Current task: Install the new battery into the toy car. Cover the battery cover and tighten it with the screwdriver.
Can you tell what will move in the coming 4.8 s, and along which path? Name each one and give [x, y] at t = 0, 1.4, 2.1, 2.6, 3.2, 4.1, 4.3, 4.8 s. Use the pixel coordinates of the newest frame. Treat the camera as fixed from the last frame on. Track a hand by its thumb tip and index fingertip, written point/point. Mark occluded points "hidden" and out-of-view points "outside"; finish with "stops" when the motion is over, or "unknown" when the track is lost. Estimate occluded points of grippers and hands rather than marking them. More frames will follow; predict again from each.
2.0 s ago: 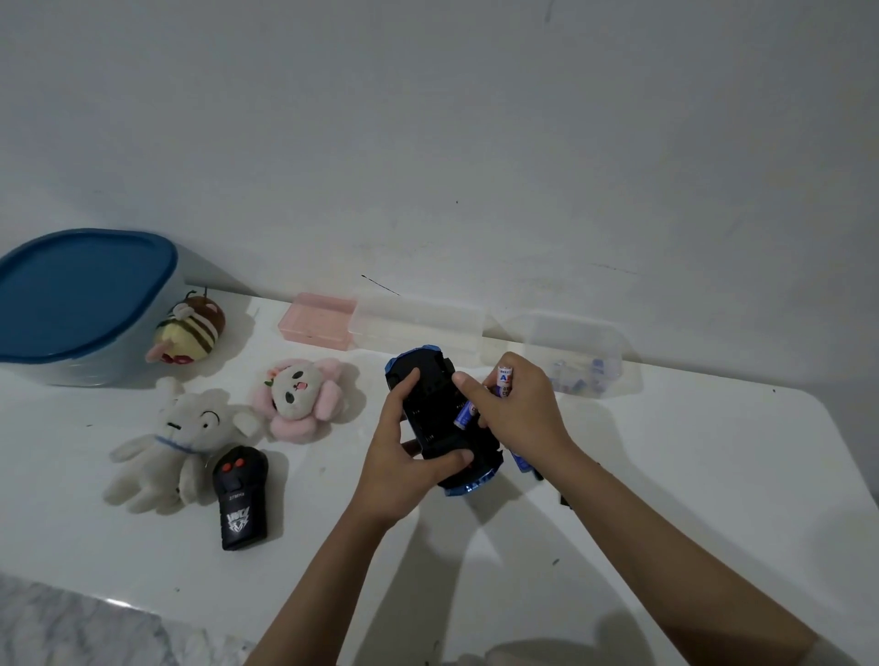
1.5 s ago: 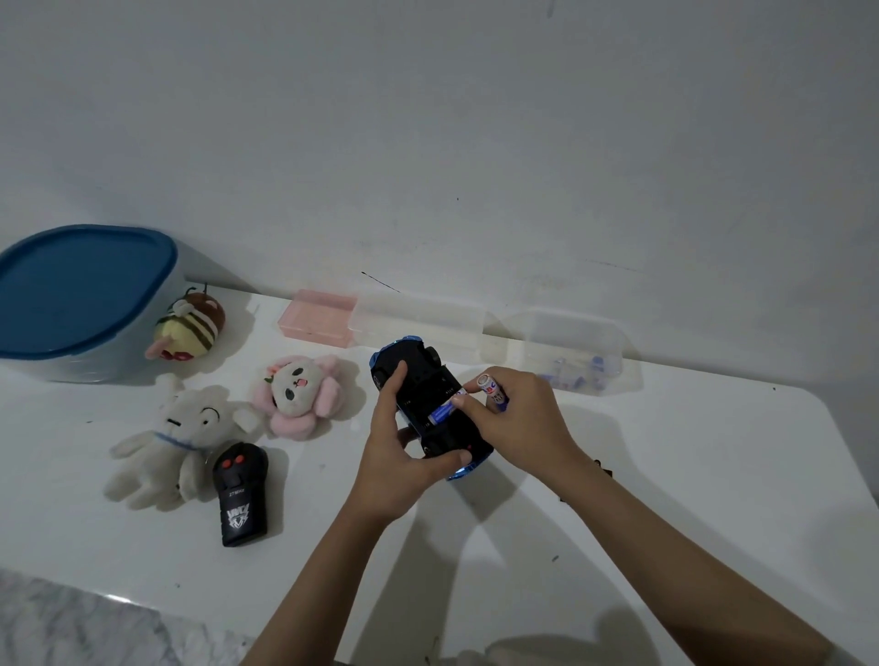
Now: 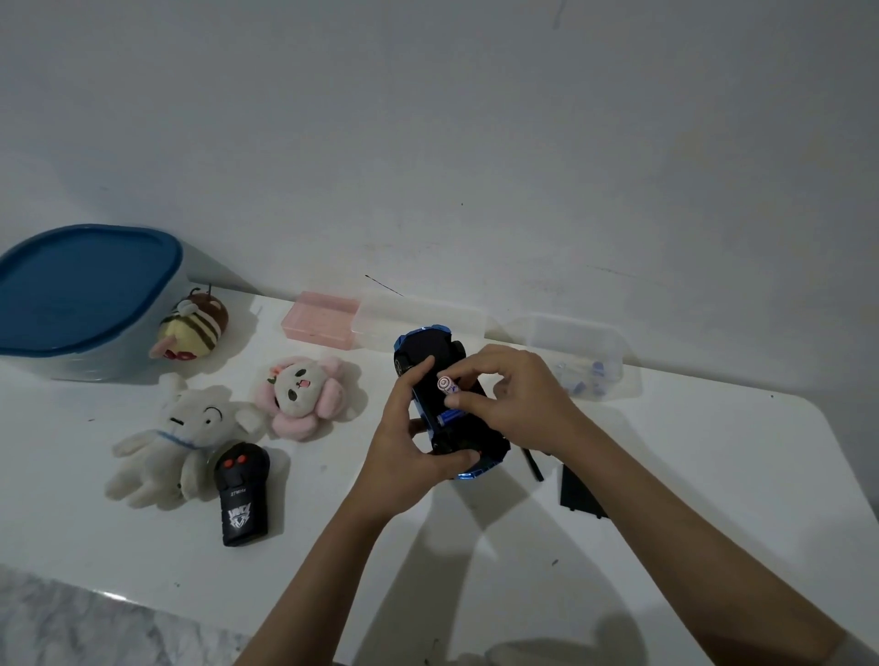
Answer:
blue toy car: [450, 402] [463, 420] [465, 416] [455, 401] [470, 436] [492, 494] [497, 486] [527, 444]
blue AA battery: [455, 413] [469, 428] [471, 424] [464, 410] [476, 451] [493, 506] [498, 498] [521, 461]
blue AA battery: [449, 389] [463, 414] [464, 410] [457, 398] [470, 435] [492, 489] [498, 481] hidden
blue AA battery: hidden [520, 405] [472, 379] [462, 377] [467, 420] [492, 474] [495, 466] hidden
black battery cover: [581, 493] [581, 493] [581, 493] [581, 493] [581, 493] [603, 506] [615, 480] [600, 444]
left hand: [473, 458]/[443, 361] [482, 475]/[454, 384] [484, 470]/[456, 381] [481, 459]/[447, 370] [482, 499]/[465, 399] [510, 544]/[491, 450] [511, 534]/[493, 440] [530, 491]/[525, 399]
right hand: [446, 395]/[437, 375] [525, 318]/[518, 356] [474, 368]/[470, 350] [474, 372]/[480, 364] [470, 418]/[488, 414] [597, 498]/[613, 487] [603, 470]/[609, 448] [553, 429]/[561, 407]

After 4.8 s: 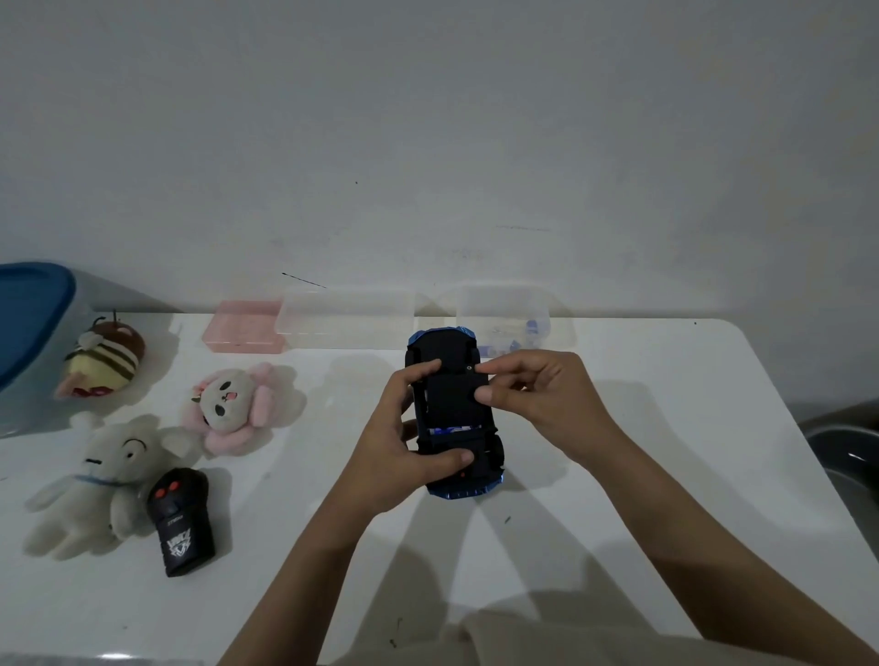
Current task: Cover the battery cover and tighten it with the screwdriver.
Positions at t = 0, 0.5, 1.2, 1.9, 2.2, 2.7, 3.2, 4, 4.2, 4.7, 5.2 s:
blue toy car: [455, 412] [440, 402] [438, 396] [439, 392] [439, 393] [432, 397] [412, 421] [403, 427] [423, 430] [430, 403] [427, 400]
black battery cover: [456, 400] [436, 390] [433, 386] [434, 384] [434, 386] [431, 391] [414, 415] [403, 420] [422, 420] [431, 394] [426, 391]
small black screwdriver: [474, 427] [474, 427] [474, 427] [474, 427] [474, 427] [474, 427] [474, 427] [471, 372] [473, 361] [478, 356] [468, 350]
left hand: [464, 457]/[446, 368] [449, 445]/[433, 363] [448, 439]/[432, 357] [449, 432]/[434, 353] [450, 432]/[432, 354] [416, 384]/[423, 356] [397, 408]/[407, 372] [385, 414]/[390, 374] [410, 417]/[402, 368] [428, 393]/[414, 345] [425, 390]/[411, 345]
right hand: [476, 392]/[477, 370] [461, 383]/[459, 363] [461, 376]/[459, 359] [462, 372]/[458, 356] [457, 374]/[453, 359] [450, 381]/[452, 358] [461, 382]/[464, 396] [469, 375]/[464, 371] [473, 358]/[460, 357] [482, 349]/[471, 349] [465, 342]/[453, 345]

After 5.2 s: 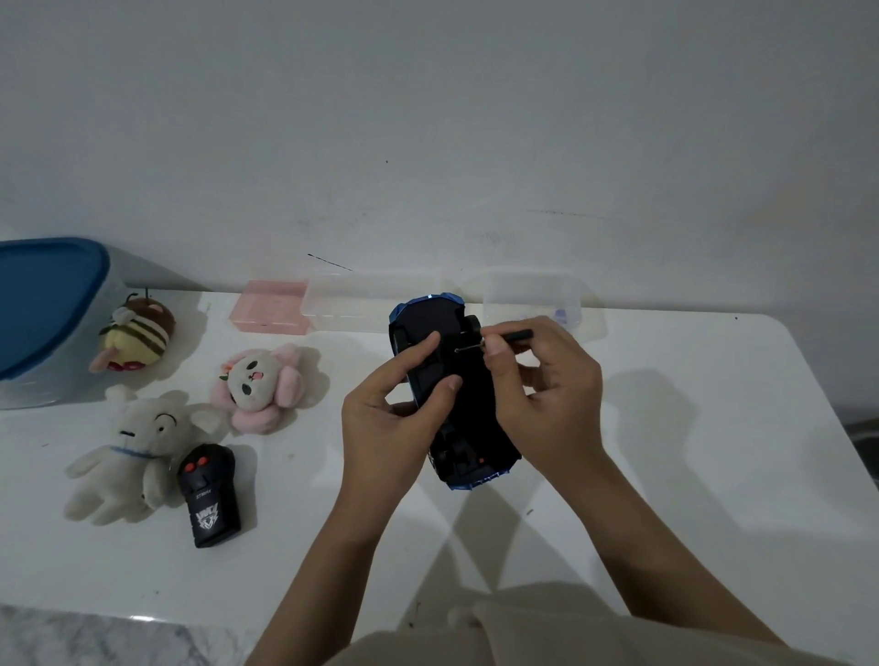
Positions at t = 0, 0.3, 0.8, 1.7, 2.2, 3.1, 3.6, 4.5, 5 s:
blue toy car: [453, 390] [458, 398] [450, 401] [452, 404] [450, 408] [452, 419] [444, 419] [443, 406] [450, 394]
black battery cover: [457, 383] [461, 390] [454, 392] [455, 396] [453, 400] [453, 410] [446, 411] [441, 397] hidden
small black screwdriver: [499, 341] [491, 326] [473, 333] [459, 327] [461, 334] [448, 345] [450, 351] [479, 352] [479, 361]
left hand: [452, 380]/[439, 334] [454, 386]/[440, 337] [445, 388]/[432, 342] [446, 390]/[433, 345] [444, 394]/[429, 350] [446, 403]/[429, 362] [437, 403]/[421, 363] [425, 400]/[416, 350] [429, 395]/[408, 332]
right hand: [496, 332]/[483, 334] [489, 325]/[503, 287] [483, 320]/[487, 303] [464, 315]/[471, 282] [473, 309]/[471, 287] [467, 329]/[455, 305] [461, 332]/[459, 308] [488, 357]/[482, 362] [478, 371]/[468, 373]

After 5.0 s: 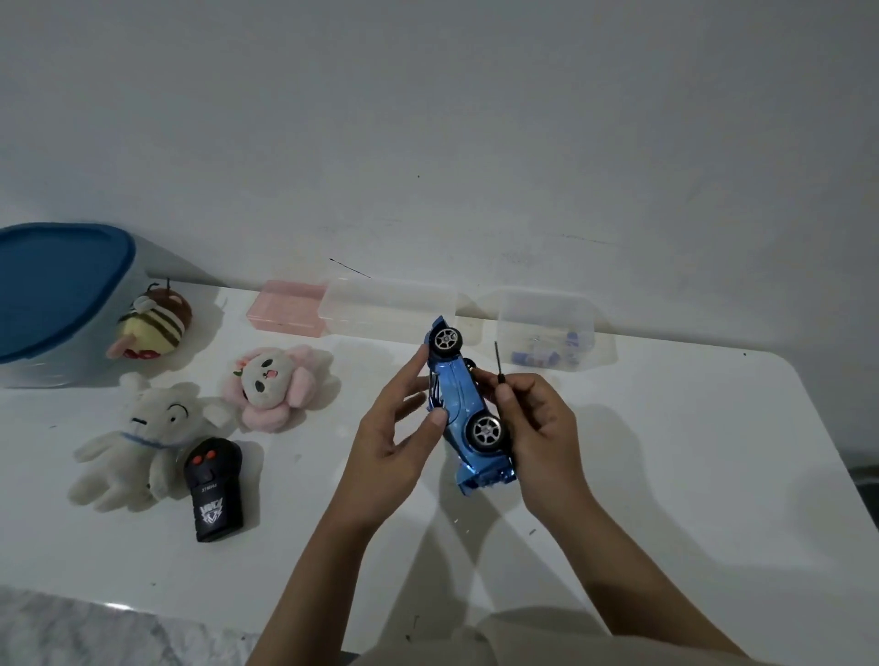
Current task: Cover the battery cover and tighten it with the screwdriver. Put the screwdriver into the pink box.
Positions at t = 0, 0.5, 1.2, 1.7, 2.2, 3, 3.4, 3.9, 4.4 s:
blue toy car: [467, 406] [427, 428] [389, 459] [370, 455] stops
small black screwdriver: [500, 376] [493, 381] [485, 397] [380, 327] [315, 290] [320, 257] [321, 254] [309, 295] [299, 305]
left hand: [448, 405]/[432, 342] [428, 426]/[420, 364] [419, 437]/[388, 380] [305, 321]/[293, 282] [274, 325]/[267, 284] [273, 317]/[259, 257] [276, 318]/[256, 252] [274, 318]/[249, 241] [273, 316]/[246, 239]
right hand: [495, 386]/[485, 388] [490, 395]/[483, 394] [480, 404]/[469, 404] [374, 335]/[365, 336] [284, 323]/[307, 288] [299, 262]/[310, 259] [302, 258]/[312, 256] [297, 290]/[302, 291] [294, 281]/[294, 282]

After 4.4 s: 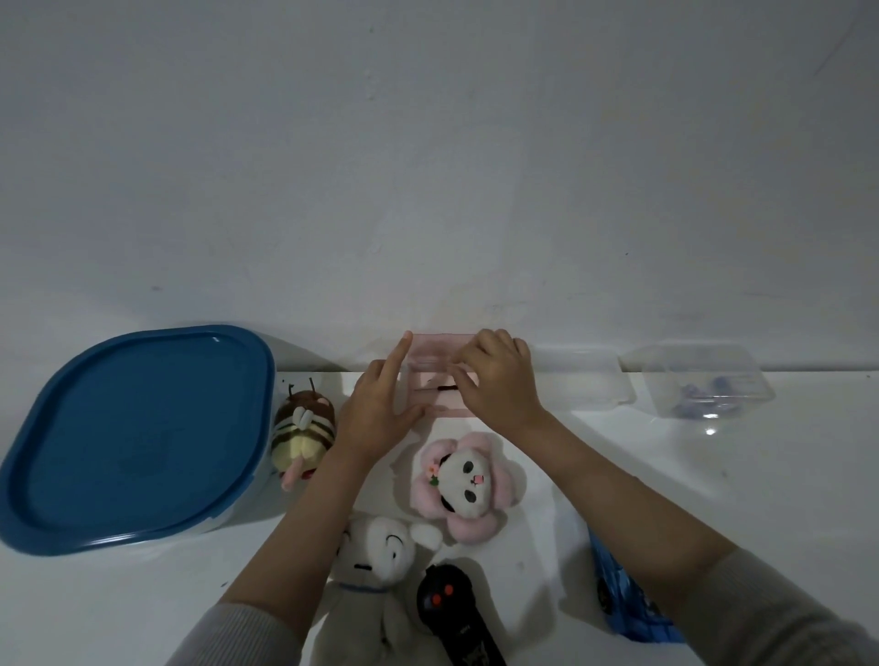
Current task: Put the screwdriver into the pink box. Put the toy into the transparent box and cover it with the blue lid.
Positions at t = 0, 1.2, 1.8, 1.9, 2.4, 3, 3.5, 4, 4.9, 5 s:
blue plastic lid: [137, 438] [137, 438] [137, 438] [137, 438] [146, 433] [131, 435] [118, 419] outside outside outside
left hand: [429, 405]/[404, 329] [410, 407]/[414, 396] [236, 414]/[205, 378] [137, 430]/[90, 397] [22, 471]/[41, 421] outside/[17, 407] outside/[6, 401] outside outside outside/[96, 598]
right hand: [460, 367]/[457, 368] [473, 393]/[446, 396] [318, 407]/[318, 385] [259, 418]/[264, 386] [224, 433]/[236, 408] [217, 430]/[238, 403] [217, 417]/[228, 390] [108, 617]/[109, 577] outside/[222, 644] [275, 654]/[283, 621]

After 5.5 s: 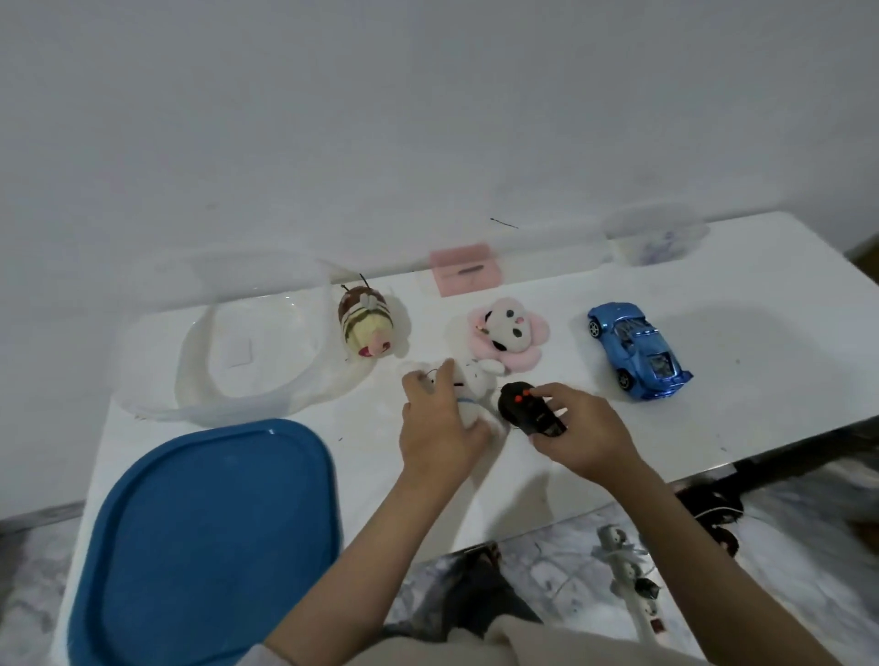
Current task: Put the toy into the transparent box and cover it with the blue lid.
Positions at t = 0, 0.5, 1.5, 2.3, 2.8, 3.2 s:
white dog plush: [457, 400] [281, 324] [229, 326] [210, 322] stops
black remote control: [532, 412] [410, 333] [291, 327] [298, 321] hidden hidden
striped bee plush: [365, 321] [365, 321] [365, 321] [357, 301] [289, 267] [188, 350]
pink flower plush: [507, 332] [507, 332] [507, 332] [507, 332] [401, 267] [263, 334]
left hand: [484, 419]/[452, 359] [309, 348]/[250, 276] [242, 320]/[200, 300] [387, 325]/[377, 299] [322, 289]/[293, 235] [228, 374]/[203, 325]
right hand: [532, 438]/[529, 394] [403, 359]/[404, 279] [261, 298]/[276, 283] [495, 345]/[492, 319] [396, 287]/[389, 235] [267, 353]/[236, 324]

